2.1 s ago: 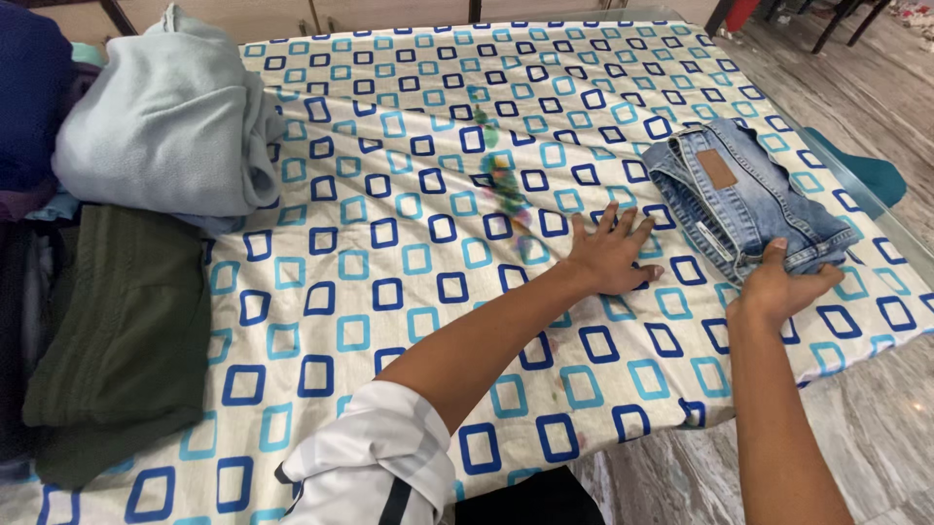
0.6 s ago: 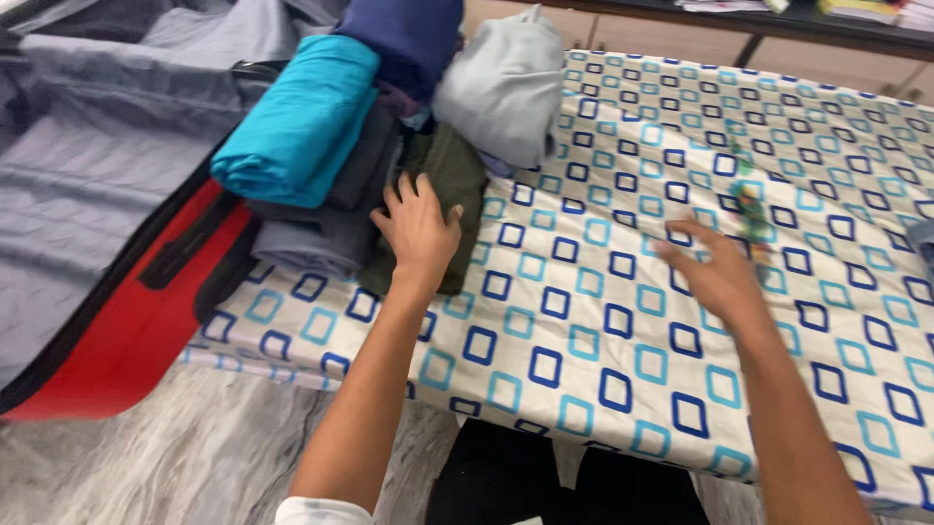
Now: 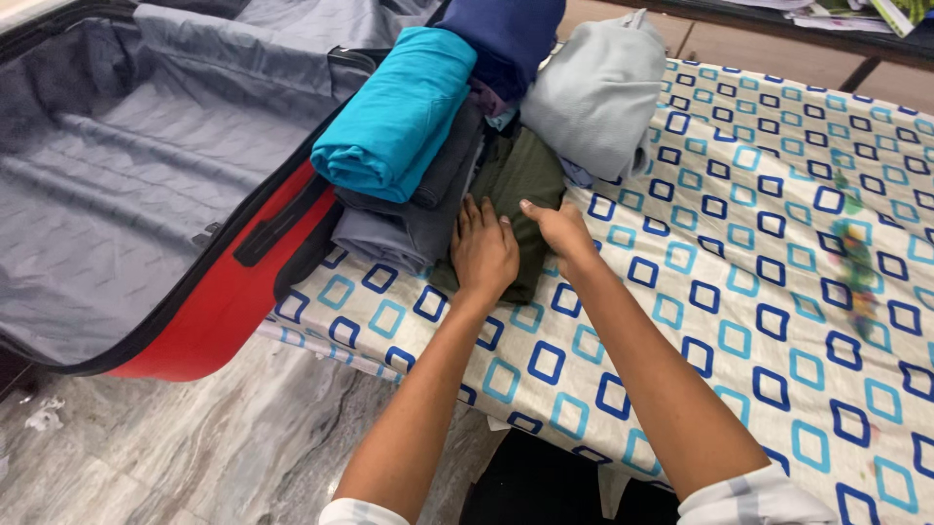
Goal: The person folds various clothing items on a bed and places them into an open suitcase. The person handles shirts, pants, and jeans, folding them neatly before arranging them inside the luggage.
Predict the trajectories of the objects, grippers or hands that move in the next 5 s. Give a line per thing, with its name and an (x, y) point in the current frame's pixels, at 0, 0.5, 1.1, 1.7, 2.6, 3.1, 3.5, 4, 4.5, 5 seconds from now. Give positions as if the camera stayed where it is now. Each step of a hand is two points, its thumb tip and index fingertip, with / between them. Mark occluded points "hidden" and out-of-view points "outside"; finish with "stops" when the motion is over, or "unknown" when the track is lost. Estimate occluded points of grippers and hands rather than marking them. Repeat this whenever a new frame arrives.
folded olive green pants: (517, 201) (514, 206) (678, 278) outside outside outside stops
folded teal garment: (397, 114) (397, 114) (397, 114) (397, 114) (397, 114) (397, 114) (397, 114) (397, 114) (407, 108) (417, 113)
left hand: (504, 220)/(482, 197) (504, 219)/(477, 194) (666, 315)/(634, 257) outside outside outside (716, 238)/(720, 224) (382, 120)/(359, 107) (377, 159)/(321, 123) (399, 181)/(376, 128)
right hand: (524, 205)/(545, 210) (514, 210)/(543, 185) (689, 279)/(719, 250) outside outside outside (714, 273)/(717, 235) (499, 233)/(494, 213) (430, 117)/(423, 124) (418, 128)/(437, 109)

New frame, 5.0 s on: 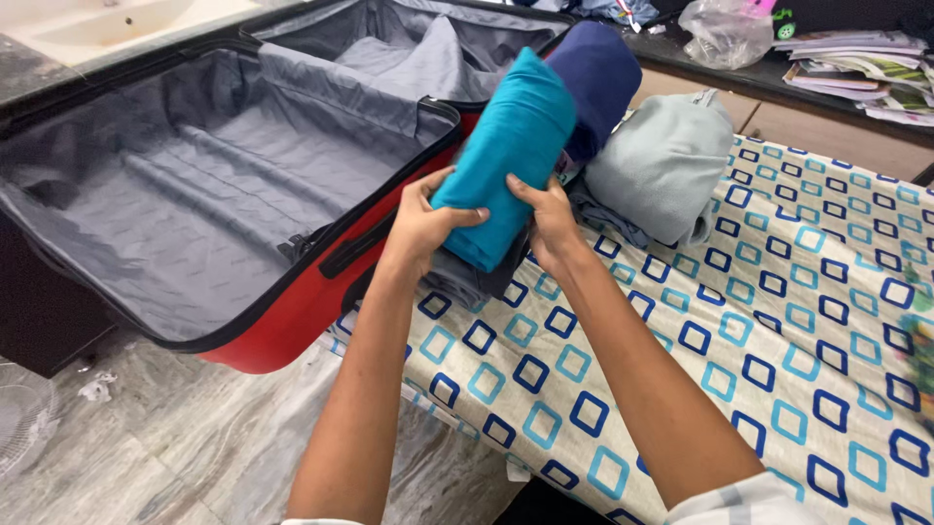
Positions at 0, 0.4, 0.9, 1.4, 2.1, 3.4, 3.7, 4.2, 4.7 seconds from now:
folded teal garment: (506, 157) (581, 209) (745, 303) outside outside outside stops
folded dark gray jeans: (489, 270) (489, 270) (489, 270) (489, 270) (489, 270) (489, 270) (489, 270) (486, 178) (491, 186)
left hand: (487, 216)/(469, 167) (538, 270)/(530, 229) (754, 305)/(725, 256) outside outside (602, 231)/(617, 216) (473, 198)/(457, 171) (469, 211)/(406, 151) (483, 215)/(425, 138)
right hand: (509, 171)/(522, 155) (589, 204)/(603, 182) (759, 313)/(786, 277) outside outside (674, 308)/(686, 296) (583, 292)/(593, 281) (508, 206)/(506, 217) (507, 230)/(528, 221)

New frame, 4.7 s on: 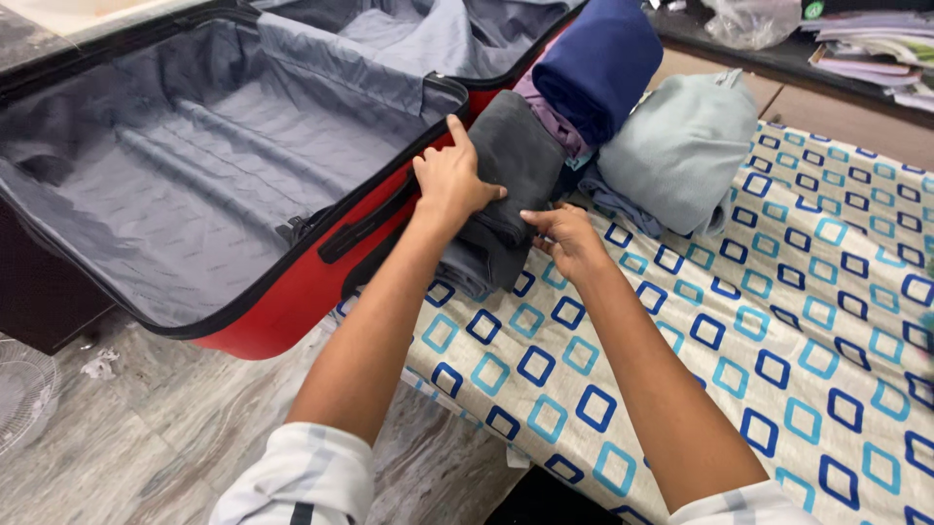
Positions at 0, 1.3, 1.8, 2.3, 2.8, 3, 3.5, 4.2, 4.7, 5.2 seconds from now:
folded dark gray jeans: (511, 168) (774, 310) outside outside outside outside outside outside outside outside
left hand: (502, 197)/(443, 114) (757, 310)/(727, 279) outside outside outside outside outside outside outside outside
right hand: (525, 213)/(546, 204) (810, 337)/(858, 286) outside outside outside outside outside outside outside outside

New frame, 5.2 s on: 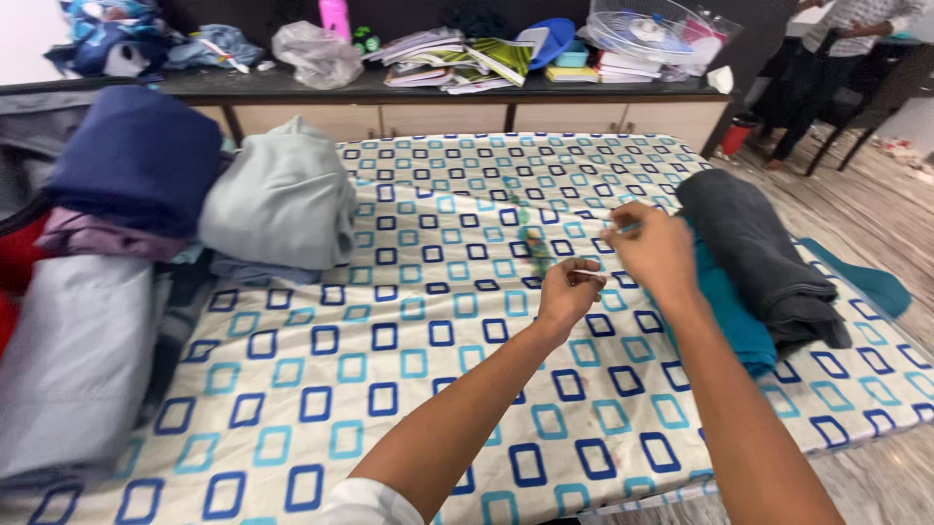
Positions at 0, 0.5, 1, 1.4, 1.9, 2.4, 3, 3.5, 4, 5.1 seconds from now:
folded dark gray jeans: (759, 255) (759, 255) (759, 255) (759, 255) (759, 255) (759, 255) (759, 255) (759, 255) (759, 255) (754, 235)
folded gray trousers: (76, 365) (76, 365) (76, 365) (76, 365) (95, 362) (68, 388) (323, 379) (596, 289) (666, 262) (665, 254)
left hand: (601, 281)/(597, 268) (461, 264)/(463, 265) (234, 311)/(222, 298) (127, 345)/(34, 342) (147, 357)/(36, 337) (75, 369)/(25, 376) (325, 362)/(301, 322) (571, 319)/(539, 264) (686, 311)/(637, 267) (708, 313)/(671, 262)
right hand: (603, 233)/(614, 217) (440, 263)/(444, 254) (287, 302)/(291, 297) (186, 332)/(193, 333) (133, 365)/(154, 353) (105, 384)/(117, 337) (386, 350)/(402, 326) (628, 277)/(656, 251) (724, 252)/(750, 235) (695, 261)/(739, 230)

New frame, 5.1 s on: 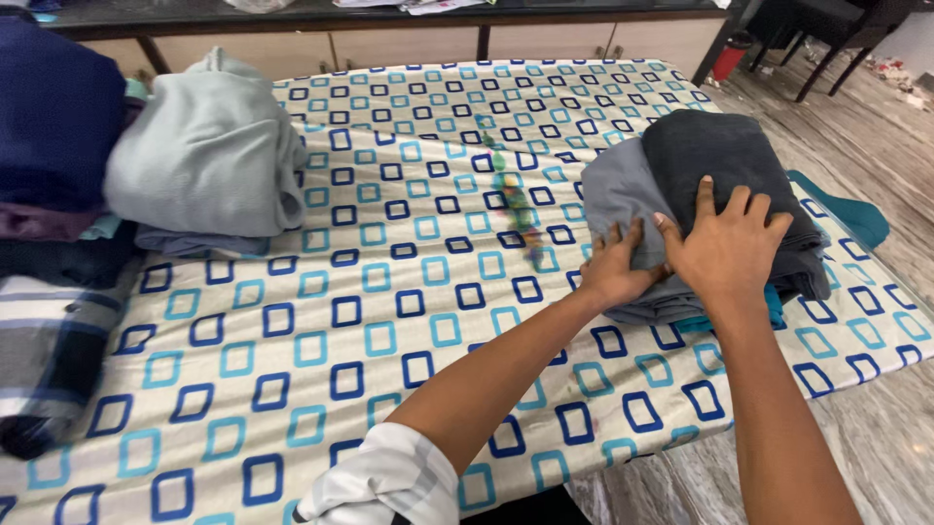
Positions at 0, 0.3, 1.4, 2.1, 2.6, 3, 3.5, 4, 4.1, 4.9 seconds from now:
folded dark gray jeans: (725, 190) (716, 194) (716, 194) (733, 187) (686, 196) stops
folded gray trousers: (630, 219) (595, 259) (595, 259) (663, 232) (597, 252) stops
folded pale gray sweatshirt: (207, 150) (207, 150) (207, 150) (207, 150) (207, 150) (207, 150) (212, 167) (319, 225) (334, 234) (544, 93)
left hand: (674, 273)/(637, 218) (543, 276)/(545, 249) (576, 240)/(549, 242) (675, 327)/(672, 230) (452, 234)/(414, 212) (199, 188)/(172, 261) (214, 180)/(155, 246) (282, 262)/(187, 271) (299, 282)/(203, 285) (513, 174)/(432, 132)
right hand: (662, 219)/(710, 183) (624, 216)/(656, 198) (703, 249)/(750, 200) (801, 297)/(784, 212) unknown

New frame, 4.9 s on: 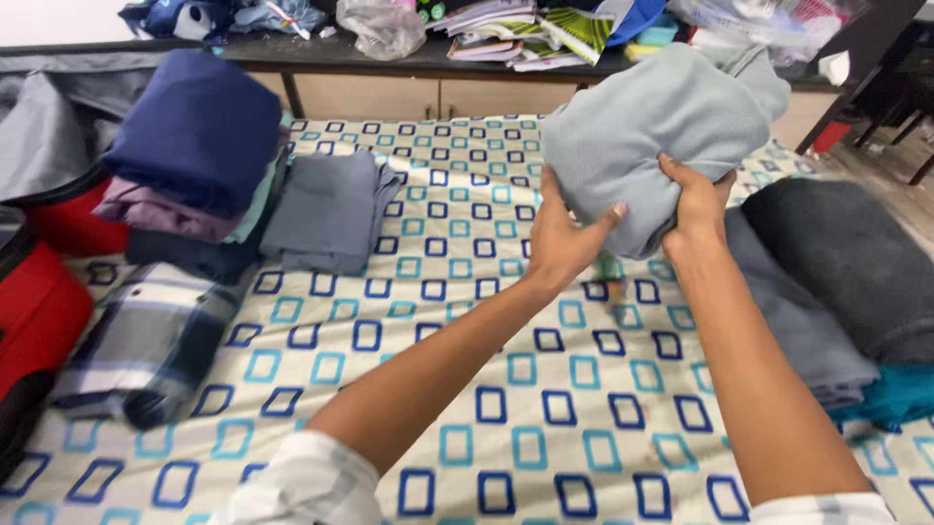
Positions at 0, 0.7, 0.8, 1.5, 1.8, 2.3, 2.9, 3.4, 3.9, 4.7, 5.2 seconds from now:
folded pale gray sweatshirt: (660, 143) (696, 194) (698, 195) (618, 208) stops
folded blue and white plaid shirt: (146, 343) (146, 343) (146, 343) (146, 343) (146, 343) (146, 343) (165, 332) (190, 352) (272, 403) (656, 307) (644, 314)
left hand: (622, 215)/(543, 168) (589, 265)/(587, 243) (532, 249)/(522, 228) (326, 263)/(255, 231) (323, 263)/(263, 232) (305, 258)/(279, 242) (166, 313)/(101, 314) (148, 327)/(160, 341) (250, 400)/(258, 351) (645, 299)/(594, 284) (634, 305)/(583, 292)
right hand: (657, 167)/(718, 149) (679, 203)/(738, 215) (677, 206)/(746, 216) (428, 214)/(432, 206) (347, 215)/(378, 207) (343, 220)/(374, 199) (201, 296)/(214, 304) (237, 308)/(246, 312) (338, 344)/(334, 344) (676, 298)/(702, 273) (657, 302)/(686, 275)

